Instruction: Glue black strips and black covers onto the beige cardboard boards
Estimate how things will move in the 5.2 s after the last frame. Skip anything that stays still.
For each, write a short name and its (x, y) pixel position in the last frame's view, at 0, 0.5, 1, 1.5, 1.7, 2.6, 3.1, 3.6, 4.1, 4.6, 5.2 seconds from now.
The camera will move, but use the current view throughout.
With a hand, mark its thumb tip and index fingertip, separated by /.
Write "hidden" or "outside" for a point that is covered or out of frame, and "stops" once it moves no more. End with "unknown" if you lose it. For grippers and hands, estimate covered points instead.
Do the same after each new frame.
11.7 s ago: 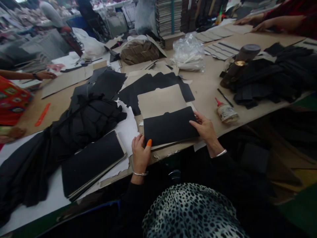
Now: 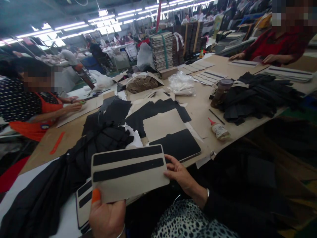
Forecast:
beige board with two black strips and black back: (130, 173) (170, 154) (174, 151) (176, 154) (175, 156) (171, 154) (186, 147) (176, 161) (172, 147) stops
left hand: (98, 187)/(104, 175) (146, 168)/(145, 159) (155, 162)/(152, 152) (155, 164)/(154, 158) (154, 162)/(154, 160) (157, 153)/(156, 148) unknown
right hand: (164, 175)/(163, 158) (194, 151)/(194, 141) (200, 147)/(198, 138) (193, 149)/(192, 141) (192, 149)/(191, 142) (187, 149)/(189, 139) (187, 154)/(186, 140) (190, 157)/(189, 147) (185, 141)/(187, 132) (187, 141)/(190, 130) (188, 141)/(189, 131)

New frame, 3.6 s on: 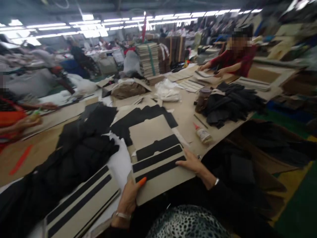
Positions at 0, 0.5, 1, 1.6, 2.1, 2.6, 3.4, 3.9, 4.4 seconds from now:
beige board with two black strips and black back: (162, 172) (160, 157) (161, 157) (161, 157) (160, 158) (159, 158) (160, 159) (162, 161) (166, 158)
right hand: (175, 166)/(175, 155) (172, 149)/(173, 139) (174, 149)/(176, 137) (174, 149)/(175, 139) (178, 148)/(177, 141) (169, 164)/(169, 149) (173, 160)/(173, 147) (175, 159)/(171, 150) (173, 162)/(169, 154)

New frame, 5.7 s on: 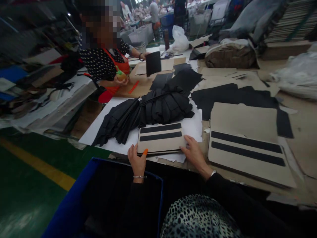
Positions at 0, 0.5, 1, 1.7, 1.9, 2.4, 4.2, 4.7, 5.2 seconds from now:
beige board with two black strips and black back: (161, 138) (161, 135) (161, 136) (195, 139) (203, 139) (202, 143) (196, 143) (234, 161) (259, 173)
right hand: (183, 146)/(183, 136) (182, 143)/(182, 130) (190, 145)/(188, 135) (229, 148)/(225, 143) (231, 148)/(229, 142) (228, 147)/(226, 139) (205, 175)/(201, 154) (271, 162)/(256, 148) (313, 188)/(303, 179)

